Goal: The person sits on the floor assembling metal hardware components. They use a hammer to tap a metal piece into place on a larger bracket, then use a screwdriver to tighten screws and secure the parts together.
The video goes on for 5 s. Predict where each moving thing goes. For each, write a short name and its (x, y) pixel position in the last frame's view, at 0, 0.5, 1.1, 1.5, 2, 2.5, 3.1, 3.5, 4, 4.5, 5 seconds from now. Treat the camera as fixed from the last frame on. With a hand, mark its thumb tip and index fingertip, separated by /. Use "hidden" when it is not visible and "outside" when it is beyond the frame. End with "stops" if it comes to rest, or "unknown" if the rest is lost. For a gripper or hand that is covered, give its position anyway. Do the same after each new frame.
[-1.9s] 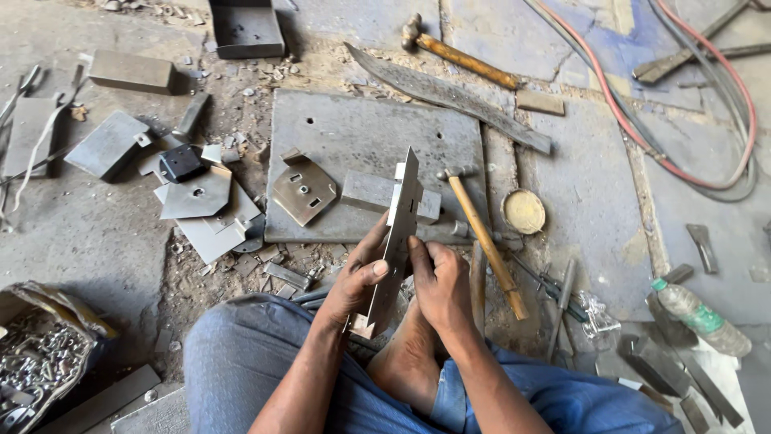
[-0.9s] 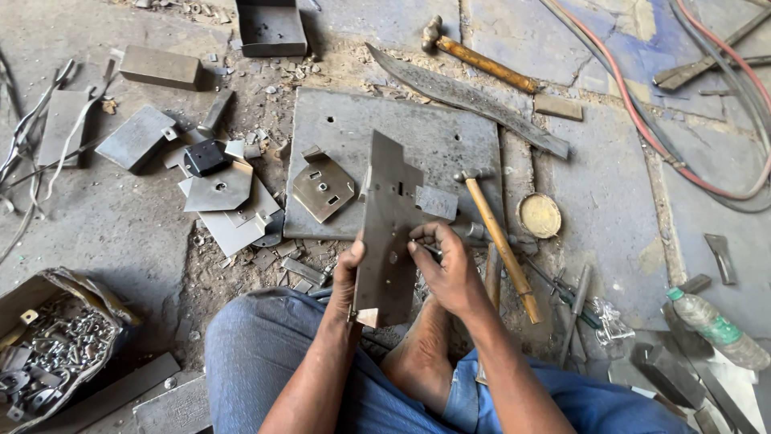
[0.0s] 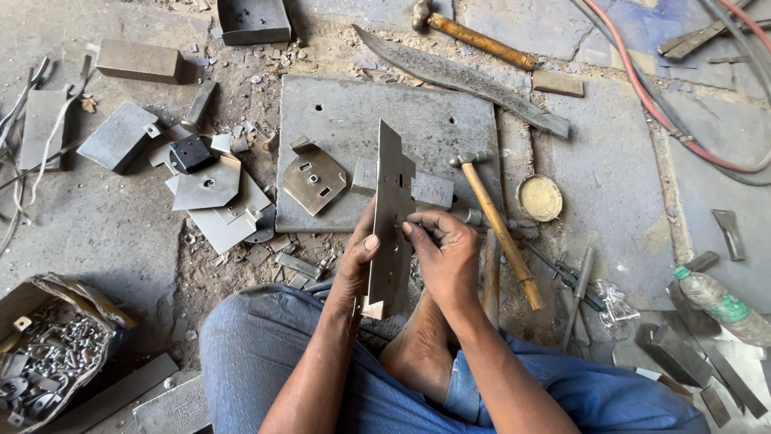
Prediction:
flat steel lock plate with holes: (390, 219) (389, 217) (389, 218) (393, 220) (388, 218) (383, 209) (381, 200) (375, 201) (372, 205) (367, 206) (361, 206)
left hand: (376, 242)/(388, 189) (381, 241)/(385, 186) (377, 245)/(385, 187) (381, 247)/(389, 190) (381, 245)/(381, 190) (374, 244)/(375, 180) (368, 238)/(372, 179) (365, 235)/(369, 179) (365, 235)/(366, 177) (357, 234)/(360, 180) (345, 229)/(358, 178)
right hand: (408, 227)/(408, 219) (407, 224)/(409, 218) (405, 221)/(409, 232) (410, 221)/(416, 237) (407, 223)/(411, 226) (404, 211)/(403, 210) (400, 206)/(397, 209) (395, 209)/(393, 211) (394, 207)/(394, 214) (386, 206)/(389, 211) (376, 204)/(387, 213)

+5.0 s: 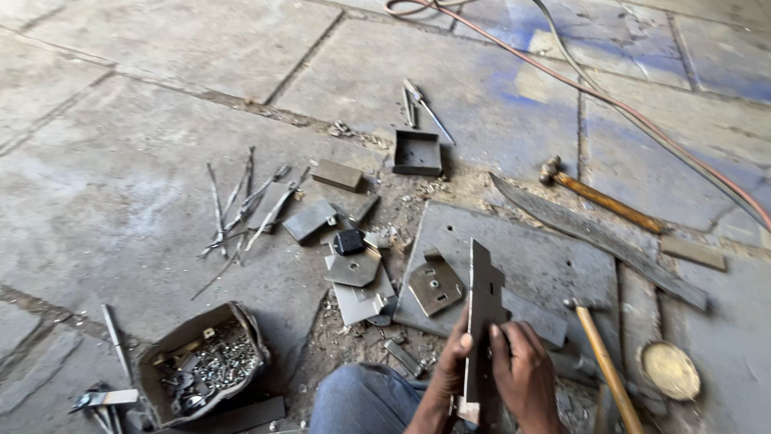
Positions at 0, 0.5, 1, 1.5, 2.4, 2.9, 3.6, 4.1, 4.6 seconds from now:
flat steel lock plate with holes: (482, 325) (484, 328) (487, 329) (493, 330) (492, 330) (487, 329) (491, 332) stops
left hand: (468, 341)/(481, 301) (462, 348)/(489, 330) (462, 350)/(484, 326) (471, 357)/(486, 319) (471, 355)/(490, 322) (461, 358)/(485, 330) (460, 360)/(490, 335) (467, 361)/(491, 327) (473, 365)/(492, 323)
right hand: (496, 328)/(503, 339) (499, 333)/(507, 344) (495, 339)/(508, 358) (500, 340)/(509, 358) (501, 341)/(510, 351) (497, 344)/(507, 349) (498, 361)/(519, 357) (506, 359)/(521, 356) (507, 362)/(519, 361)

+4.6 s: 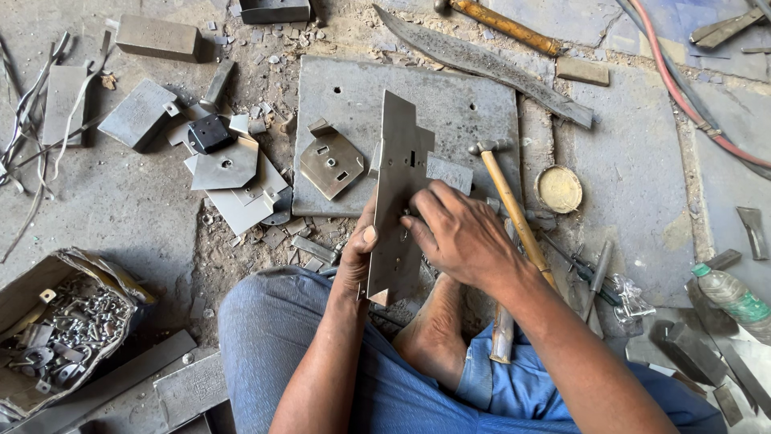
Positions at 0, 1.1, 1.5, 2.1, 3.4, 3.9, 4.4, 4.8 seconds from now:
flat steel lock plate with holes: (396, 193) (406, 196) (409, 201) (418, 205) (377, 191) (376, 183) stops
small silver screw: (406, 212) hidden hidden hidden (383, 203) (383, 196) (384, 188) hidden
left hand: (375, 236)/(392, 182) (389, 239)/(398, 172) (396, 244)/(403, 171) (405, 253)/(415, 173) (360, 227)/(373, 161) (366, 220)/(370, 154) (370, 217)/(373, 149) (387, 221)/(366, 150)
right hand: (411, 221)/(423, 217) (418, 215)/(423, 221) (416, 217)/(408, 229) (439, 231)/(437, 237) (395, 253)/(396, 240) (390, 245)/(388, 237) (390, 242)/(390, 241) (397, 235)/(397, 257)

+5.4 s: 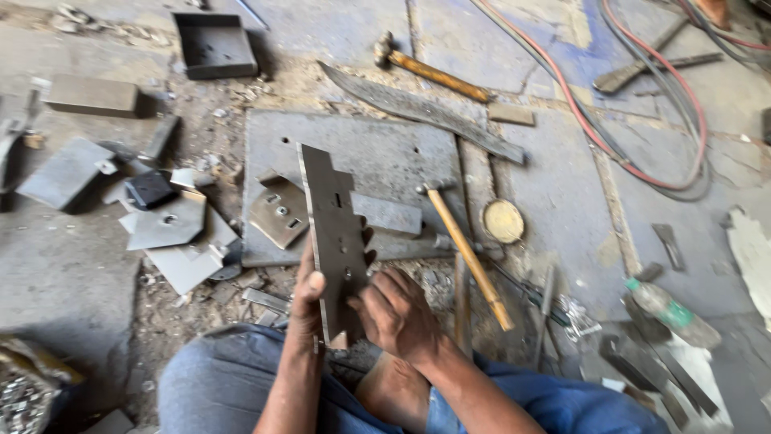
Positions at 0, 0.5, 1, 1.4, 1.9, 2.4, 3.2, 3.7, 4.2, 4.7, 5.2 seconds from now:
flat steel lock plate with holes: (334, 239) (344, 242) (356, 243) (346, 245) (338, 234) (313, 227) (289, 272) (294, 252) (321, 252) stops
green-handled screwdriver: (537, 298) (537, 298) (537, 298) (537, 298) (537, 298) (537, 298) (536, 298) (543, 296) (505, 306) (435, 326) (426, 327)
small silver screw: hidden hidden hidden hidden hidden hidden (289, 262) (298, 242) (321, 239) (321, 250) (326, 253)
left hand: (323, 277)/(332, 210) (355, 281)/(331, 212) (373, 282)/(330, 209) (339, 272)/(332, 211) (352, 270)/(323, 205) (332, 272)/(294, 212) (262, 285)/(287, 239) (261, 270)/(279, 235) (283, 257)/(310, 241) (325, 264)/(326, 259) (332, 268)/(327, 260)
right hand: (356, 296)/(369, 298) (370, 297)/(375, 306) (373, 281)/(363, 302) (365, 299)/(368, 298) (371, 286)/(373, 291) (349, 287)/(348, 292) (527, 302)/(539, 291) (536, 307)/(544, 295) (480, 280)/(477, 260) (451, 343)/(449, 315) (444, 340)/(441, 317)

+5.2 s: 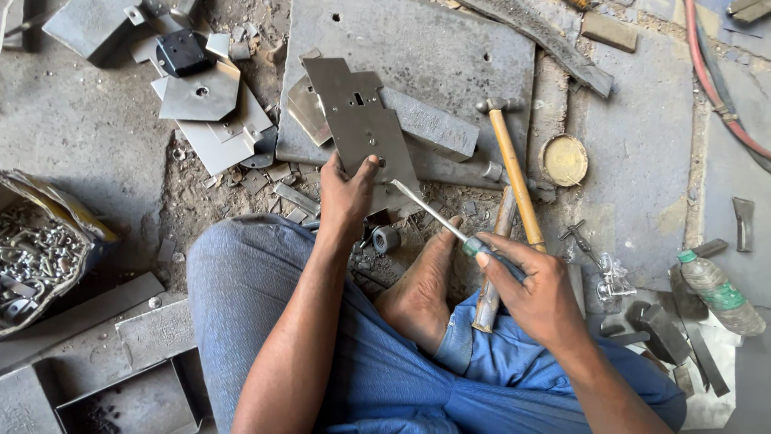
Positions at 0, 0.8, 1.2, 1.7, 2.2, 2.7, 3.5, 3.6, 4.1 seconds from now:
flat steel lock plate with holes: (361, 133) (382, 123) (378, 110) (370, 114) (359, 106) (363, 94) (366, 88) (358, 93) (333, 81)
green-handled screwdriver: (467, 241) (488, 221) (480, 222) (474, 205) (473, 199) (474, 204) (481, 207) (472, 214) (471, 203)
small silver screw: (371, 140) (387, 144) (384, 140) (378, 140) (377, 127) (376, 113) (378, 117) hidden hidden
left hand: (375, 157)/(370, 148) (381, 151)/(382, 159) (377, 150)/(381, 153) (371, 149)/(378, 150) (367, 142)/(368, 144) (373, 132)/(376, 130) (373, 139)/(377, 145) (369, 139)/(373, 142) (359, 124)/(356, 119)
right hand: (482, 258)/(483, 236) (508, 227)/(500, 221) (501, 245)/(499, 212) (490, 229)/(500, 210) (487, 220)/(497, 200) (488, 217)/(500, 214) (486, 223)/(490, 226) (483, 229)/(485, 238) (476, 216)/(486, 222)

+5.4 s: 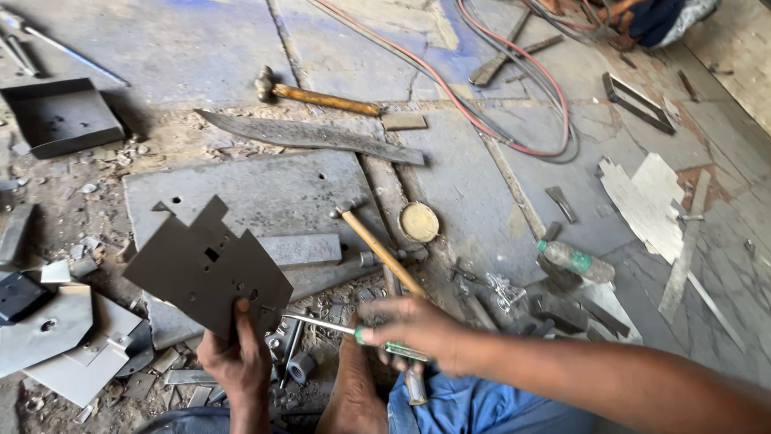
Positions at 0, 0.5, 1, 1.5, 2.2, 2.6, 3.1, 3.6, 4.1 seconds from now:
flat steel lock plate with holes: (211, 271) (208, 269) (236, 278) (225, 271) (249, 278) (257, 273) (250, 273) (247, 269) (243, 269)
green-handled screwdriver: (357, 333) (355, 323) (322, 318) (309, 306) (324, 297) (319, 287) (330, 298) (333, 287) (312, 290)
left hand: (241, 304)/(241, 297) (239, 304)/(240, 297) (243, 296)/(243, 290) (242, 289)/(244, 285) (255, 288)/(260, 283) stops
right hand: (370, 337)/(358, 309) (369, 325)/(362, 307) (344, 329)/(334, 310) (296, 316)/(307, 270) (312, 299)/(324, 247) (301, 296)/(306, 244) (319, 315)/(327, 257) (307, 299)/(306, 250) (296, 304)/(297, 249)

